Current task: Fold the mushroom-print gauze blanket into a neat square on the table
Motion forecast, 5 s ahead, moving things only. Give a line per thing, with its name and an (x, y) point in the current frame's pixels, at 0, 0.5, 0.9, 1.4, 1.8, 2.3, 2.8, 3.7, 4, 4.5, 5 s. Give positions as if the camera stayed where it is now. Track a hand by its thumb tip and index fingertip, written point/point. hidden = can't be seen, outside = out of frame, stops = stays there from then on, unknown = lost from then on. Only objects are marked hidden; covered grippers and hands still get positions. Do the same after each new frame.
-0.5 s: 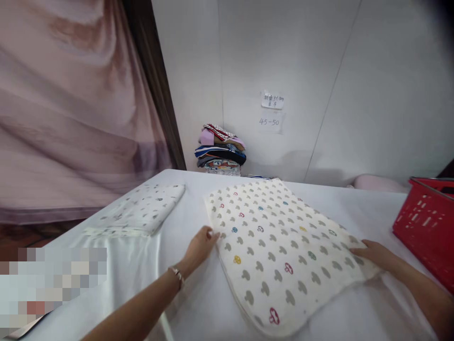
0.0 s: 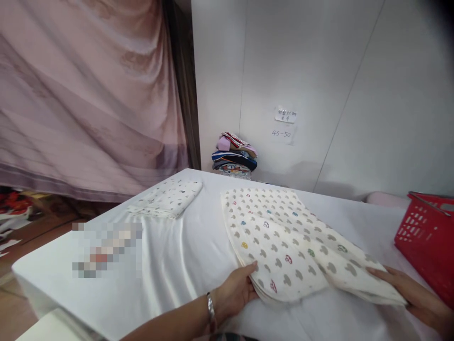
mushroom-print gauze blanket: (285, 235) (268, 255) (277, 177) (261, 206) (256, 220) (255, 228) (255, 229) (257, 224) stops
left hand: (258, 266)/(265, 270) (195, 234)/(199, 232) (234, 136)/(233, 138) (219, 203)/(219, 204) (204, 230)/(202, 231) (204, 247)/(203, 237) (230, 271)/(234, 270) (230, 265)/(233, 270) (232, 263)/(232, 267) (232, 272)/(235, 270) (233, 268)/(236, 268)

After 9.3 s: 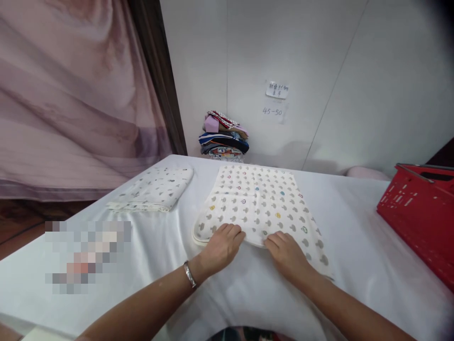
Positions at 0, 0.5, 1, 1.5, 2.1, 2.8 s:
left hand: (235, 239)/(242, 241) (233, 250)/(239, 253) (237, 253)/(241, 256) (241, 255)/(240, 261) (240, 259)/(240, 264) (242, 254)/(240, 261)
right hand: (275, 246)/(267, 250) (276, 258)/(271, 260) (268, 256)/(264, 260) (271, 266)/(266, 266) (255, 218)/(251, 205) (233, 220)/(228, 207)

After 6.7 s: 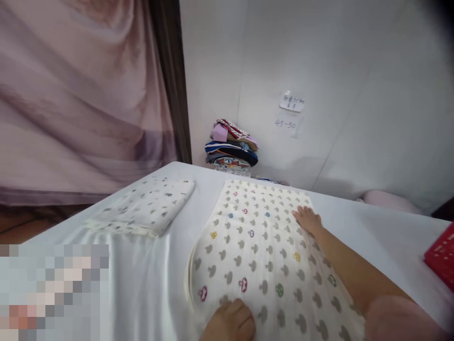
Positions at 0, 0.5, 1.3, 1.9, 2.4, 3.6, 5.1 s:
mushroom-print gauze blanket: (266, 241) (271, 246) (276, 261) (275, 253) (273, 254) (273, 255) (269, 255)
left hand: (254, 328)/(246, 337) outside (178, 295)/(181, 273) (192, 277)/(191, 271) (196, 274)/(190, 276) (192, 280)/(189, 281) (192, 279)/(188, 270)
right hand: (294, 212)/(297, 209) (299, 327)/(290, 292) (218, 340)/(207, 327) (194, 293)/(193, 293) (198, 292)/(199, 303) (200, 290)/(203, 293) (192, 340)/(188, 324)

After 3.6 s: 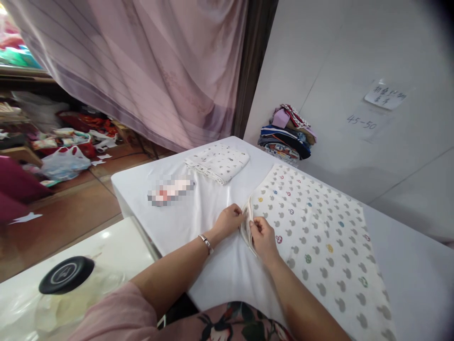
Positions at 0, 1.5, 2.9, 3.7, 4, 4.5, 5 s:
mushroom-print gauze blanket: (314, 225) (310, 224) (310, 217) (307, 217) (305, 217) (309, 222) (311, 222)
left hand: (244, 216)/(241, 216) (246, 214)/(242, 209) (249, 212)/(242, 204) (249, 212)/(242, 204) (247, 211)/(241, 204) (249, 229)/(244, 220) (283, 249)/(283, 245)
right hand: (251, 222)/(251, 225) (243, 244)/(243, 234) (388, 330)/outside (378, 332)/outside (376, 336)/outside outside (367, 309)/(358, 299)

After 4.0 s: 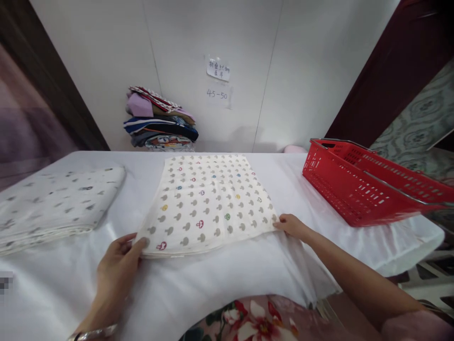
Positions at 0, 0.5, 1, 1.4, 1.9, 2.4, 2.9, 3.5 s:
mushroom-print gauze blanket: (209, 195) (216, 196) (217, 194) (217, 194) (218, 193) (217, 194) (217, 193) (220, 199)
left hand: (148, 238)/(138, 236) (164, 251)/(156, 247) (207, 235)/(207, 231) (204, 230)/(204, 234) (213, 242)/(214, 240) (207, 255)/(217, 250) (202, 245)/(212, 241) (221, 259)/(230, 257)
right hand: (275, 226)/(282, 227) (289, 221)/(292, 220) (267, 217)/(263, 215) (268, 210)/(266, 215) (272, 215)/(266, 215) (280, 230)/(268, 228) (282, 218)/(274, 223) (290, 218)/(283, 221)

